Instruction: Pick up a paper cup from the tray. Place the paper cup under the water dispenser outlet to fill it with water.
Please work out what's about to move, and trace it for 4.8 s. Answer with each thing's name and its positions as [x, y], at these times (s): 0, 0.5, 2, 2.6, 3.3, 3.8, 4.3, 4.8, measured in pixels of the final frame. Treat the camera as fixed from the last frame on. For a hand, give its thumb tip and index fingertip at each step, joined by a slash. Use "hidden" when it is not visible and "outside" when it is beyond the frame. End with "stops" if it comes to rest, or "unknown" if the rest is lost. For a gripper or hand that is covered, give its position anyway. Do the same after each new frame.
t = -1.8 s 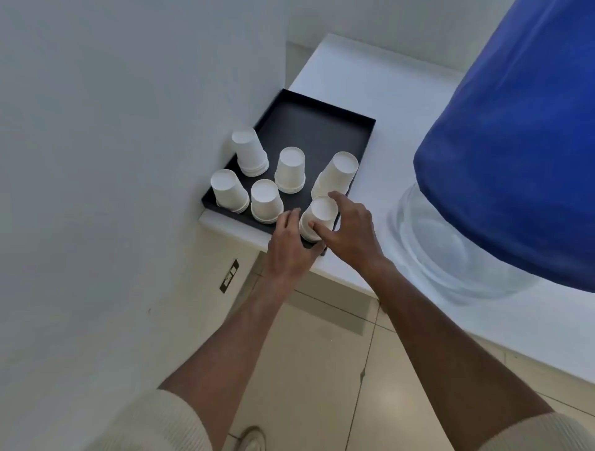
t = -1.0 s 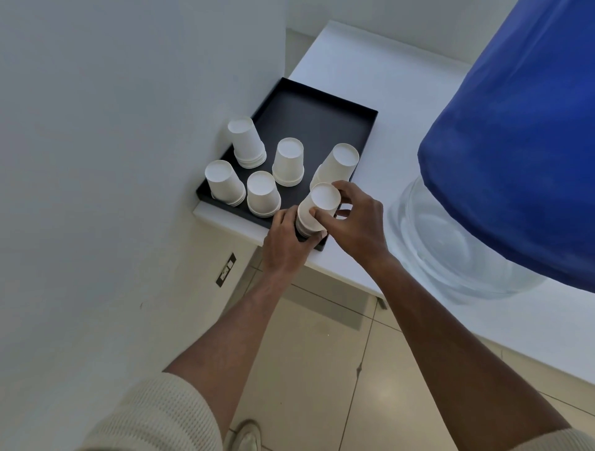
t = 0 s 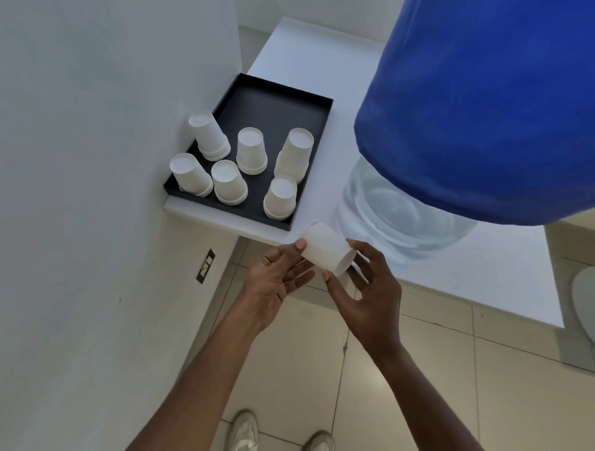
white paper cup: [326, 248] [343, 289] [374, 292] stops
left hand: [299, 243]/[306, 246] [343, 291]/[324, 266] [381, 285]/[381, 280] [391, 272]/[389, 270] [390, 271]/[389, 268] [390, 271]/[388, 267] [390, 271]/[387, 269] [393, 266]/[376, 274]
right hand: [327, 278]/[351, 244] [336, 313]/[359, 281] [352, 294]/[374, 282] stops

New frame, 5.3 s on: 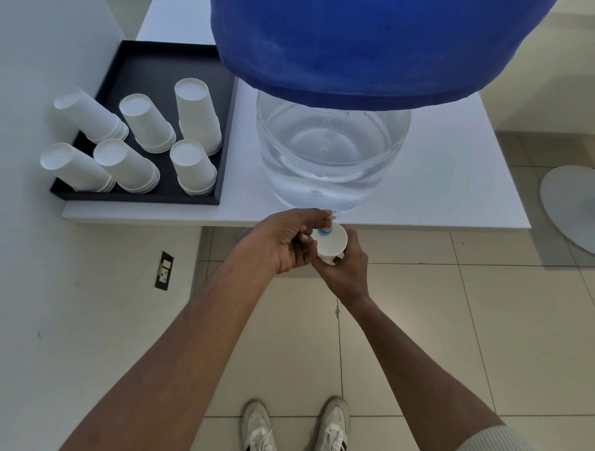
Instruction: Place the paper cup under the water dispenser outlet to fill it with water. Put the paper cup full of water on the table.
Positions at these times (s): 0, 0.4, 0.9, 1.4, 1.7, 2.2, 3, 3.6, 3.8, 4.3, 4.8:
white paper cup: [331, 244] [334, 245] [329, 246] [331, 247] [330, 250] [340, 263] [479, 219] [477, 188] [466, 183] [460, 177] [451, 183]
white dispenser tap lever: [330, 219] [328, 228] stops
left hand: [332, 216]/[331, 224] [328, 237]/[326, 243] [289, 234]/[295, 247] [298, 242]/[311, 257] [314, 243]/[322, 253] [330, 260]/[332, 264] [452, 215]/[451, 222] [461, 181]/[456, 185] [444, 172]/[450, 178] [438, 166]/[453, 165] [432, 173]/[443, 173]
right hand: [310, 249]/[332, 234] [311, 254]/[333, 235] [311, 257]/[334, 236] [315, 260]/[336, 238] [314, 263]/[334, 238] [323, 278]/[345, 249] [455, 240]/[492, 202] [453, 200]/[485, 177] [444, 196]/[475, 174] [432, 187]/[463, 171] [427, 193]/[456, 179]

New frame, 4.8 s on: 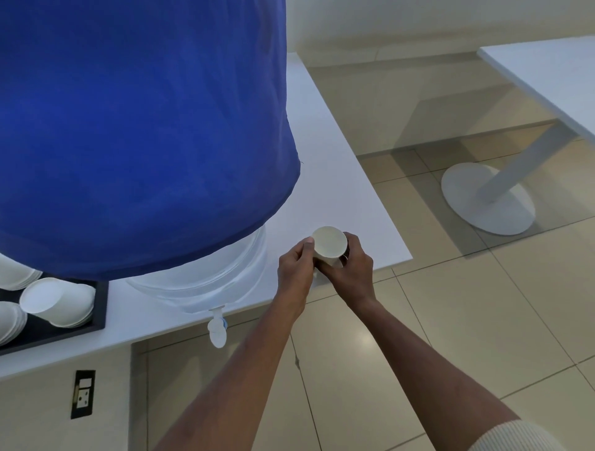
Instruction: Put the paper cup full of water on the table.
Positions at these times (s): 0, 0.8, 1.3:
left hand: [310, 240]/[319, 238] [312, 236]/[319, 238] [291, 239]/[304, 241]
right hand: [311, 258]/[334, 237] [317, 260]/[334, 238] [320, 271]/[341, 242]

